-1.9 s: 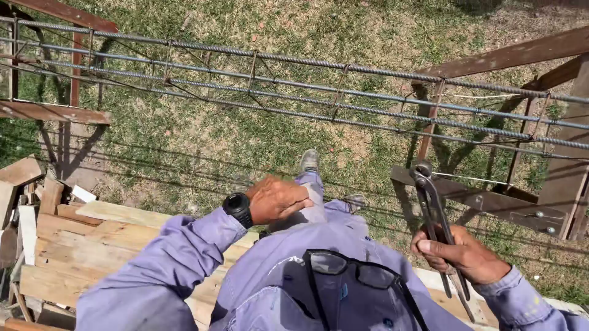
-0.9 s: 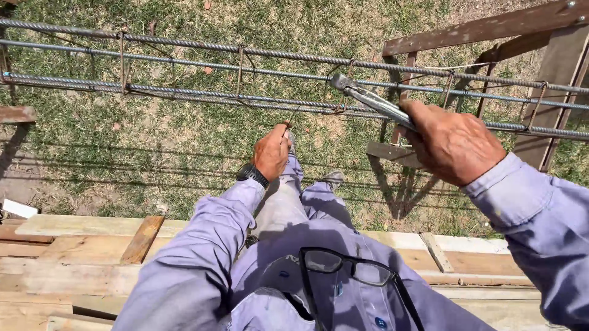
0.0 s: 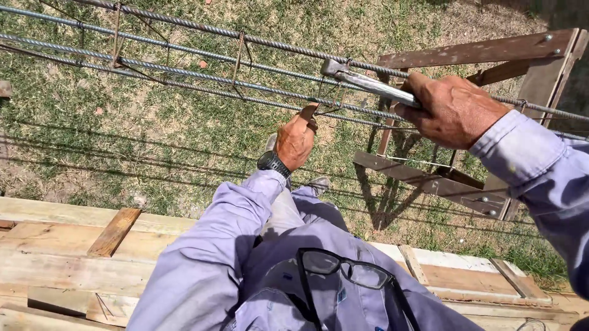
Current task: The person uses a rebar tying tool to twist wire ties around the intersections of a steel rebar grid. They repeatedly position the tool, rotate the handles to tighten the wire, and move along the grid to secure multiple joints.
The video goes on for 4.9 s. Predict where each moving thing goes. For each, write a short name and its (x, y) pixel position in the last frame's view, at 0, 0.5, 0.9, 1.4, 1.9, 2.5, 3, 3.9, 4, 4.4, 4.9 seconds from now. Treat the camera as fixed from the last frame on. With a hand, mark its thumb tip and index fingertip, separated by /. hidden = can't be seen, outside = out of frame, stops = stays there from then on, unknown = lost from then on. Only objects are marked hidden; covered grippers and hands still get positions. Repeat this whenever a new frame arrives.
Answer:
long steel tying pincers: (387, 90) (371, 48) (344, 53) (352, 106) (340, 127) (372, 117) (368, 108) (363, 115) (359, 116) (354, 108) (340, 91)
left hand: (310, 123)/(316, 102) (341, 118)/(327, 97) (339, 109)/(333, 85) (332, 119)/(331, 112) (314, 105)/(320, 106) (340, 109)/(326, 116) (333, 107)/(327, 117) (328, 112)/(333, 106) (323, 117)/(329, 110) (321, 125)/(317, 106) (334, 116)/(328, 120)
right hand: (399, 109)/(418, 104) (365, 59)/(370, 63) (356, 64)/(364, 73) (347, 126)/(349, 121) (354, 140)/(354, 125) (359, 132)/(373, 107) (353, 98)/(351, 96) (339, 107)/(341, 102) (331, 114)/(341, 100) (329, 105)/(342, 100) (324, 101)/(329, 96)

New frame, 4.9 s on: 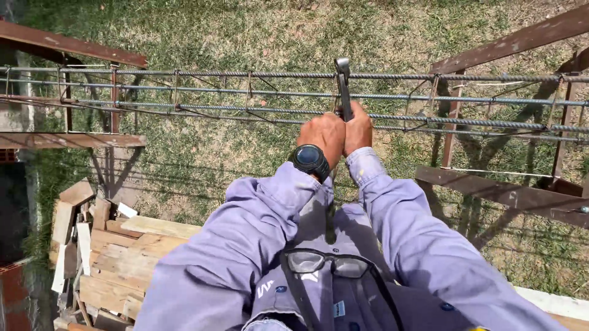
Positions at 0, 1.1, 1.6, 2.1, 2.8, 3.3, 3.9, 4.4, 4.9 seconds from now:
long steel tying pincers: (346, 103) (365, 195) (330, 190) (327, 183) (329, 185) (337, 162) (335, 171) (326, 178) (322, 183)
bundle of thin tie wire: (330, 213) (290, 199) (291, 203) (286, 195) (310, 193) hidden hidden hidden hidden
left hand: (334, 124)/(330, 129) (320, 135)/(333, 130) (321, 133)/(333, 126) (319, 131)/(331, 124) (324, 134)/(329, 134) (354, 152)/(344, 157) (357, 172)/(341, 174) (329, 172)/(326, 178) (332, 175)/(321, 176)
right hand: (331, 114)/(337, 109) (350, 208)/(348, 208) (319, 204)/(326, 188) (319, 196)/(325, 181) (299, 204)/(311, 210) (327, 196)/(335, 195) (299, 207)/(312, 210) (310, 218)/(317, 222) (305, 229)/(312, 227)

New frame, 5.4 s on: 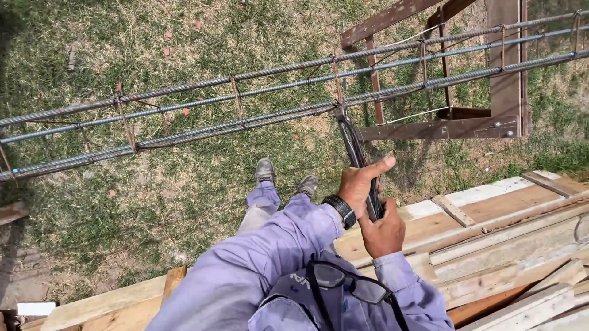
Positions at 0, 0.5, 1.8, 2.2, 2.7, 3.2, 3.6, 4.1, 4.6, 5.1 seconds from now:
long steel tying pincers: (363, 167) (366, 174) (385, 162) (372, 161) (355, 144) (342, 115) (349, 116) (289, 154) (317, 125) (276, 97)
bundle of thin tie wire: hidden hidden (324, 234) (313, 217) (258, 220) hidden hidden hidden hidden hidden
left hand: (398, 161)/(387, 173) (374, 158)/(370, 163) (345, 220)/(342, 212) (330, 216)/(321, 218) (271, 220)/(269, 243) (271, 250)/(290, 241) (261, 226)/(269, 220) (256, 190)/(262, 181) (239, 136)/(244, 127) (248, 129)/(253, 123)
right hand: (363, 206)/(377, 200) (361, 210)/(382, 191) (367, 155)/(360, 159) (358, 144)/(356, 149) (342, 119)/(343, 133) (326, 81)/(329, 87) (329, 102)/(337, 102) (264, 148)/(268, 149) (295, 111)/(303, 126) (247, 88)/(248, 85)

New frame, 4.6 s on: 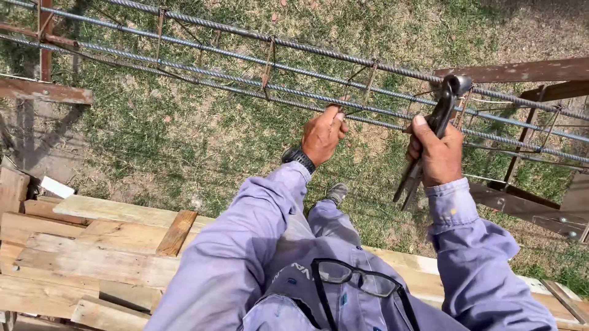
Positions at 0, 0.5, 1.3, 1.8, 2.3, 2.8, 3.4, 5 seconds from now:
long steel tying pincers: (431, 138) (412, 96) (371, 130) (386, 123) (390, 125) (397, 129) (391, 136) (396, 113)
bundle of thin tie wire: hidden hidden hidden hidden hidden hidden (285, 171) (407, 65)
left hand: (339, 116)/(346, 110) (354, 113)/(360, 110) (348, 116)/(344, 126) (365, 116)/(349, 126) (362, 110)/(351, 125) (358, 120)/(357, 127) (380, 108)/(379, 131) outside
right hand: (416, 116)/(415, 133) (390, 76)/(389, 74) (363, 132)/(371, 125) (378, 126)/(391, 119) (375, 104)/(375, 106) (377, 116)/(372, 95) (372, 128)/(372, 103) (371, 104)/(365, 104)

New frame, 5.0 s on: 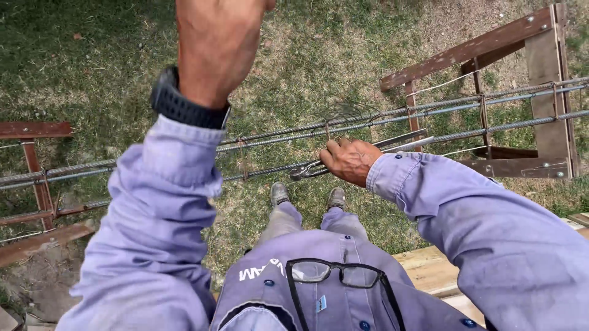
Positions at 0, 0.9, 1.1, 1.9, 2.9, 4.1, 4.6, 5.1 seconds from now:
long steel tying pincers: (361, 155) (419, 169) (415, 170) (404, 160) (423, 179) (416, 171) (416, 175) (420, 180)
bundle of thin tie wire: (352, 118) (351, 91) (362, 111) (388, 164) (392, 125) (521, 177) (509, 199) (498, 220)
left hand: (259, 2)/(259, 16) (348, 130)/(354, 126) (356, 123)/(351, 138) (357, 131)/(348, 136) (401, 179)/(396, 167) (402, 166)/(397, 169) (406, 158)/(407, 163) (418, 188)/(414, 178)
right hand: (338, 156)/(333, 158) (415, 178)/(434, 172) (410, 175)/(418, 172) (388, 165)/(401, 163) (439, 216)/(446, 192) (440, 205)/(434, 156) (462, 209)/(449, 180) (444, 223)/(456, 198)

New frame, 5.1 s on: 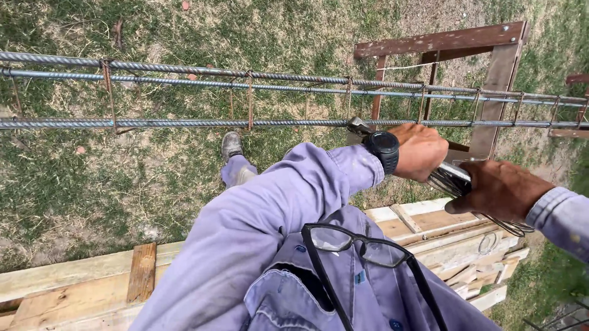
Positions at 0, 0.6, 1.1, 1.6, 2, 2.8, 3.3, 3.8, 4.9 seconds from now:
long steel tying pincers: (428, 165) (430, 165) (421, 152) (439, 175) (392, 211) (389, 189) (386, 171) (339, 147) (260, 82)
bundle of thin tie wire: (492, 213) (511, 218) (506, 184) (519, 225) (443, 266) hidden hidden hidden hidden
left hand: (422, 173)/(421, 162) (433, 155)/(435, 158) (455, 146)/(451, 152) (423, 191)/(431, 170) (403, 213)/(372, 211) (335, 183)/(325, 194) (225, 210)/(213, 213) (201, 153)/(199, 142) (247, 133)/(243, 116)
right hand: (447, 210)/(457, 188) (452, 205)/(462, 187) (475, 191)/(484, 184) (450, 203)/(477, 203) (415, 246)/(427, 265) unknown

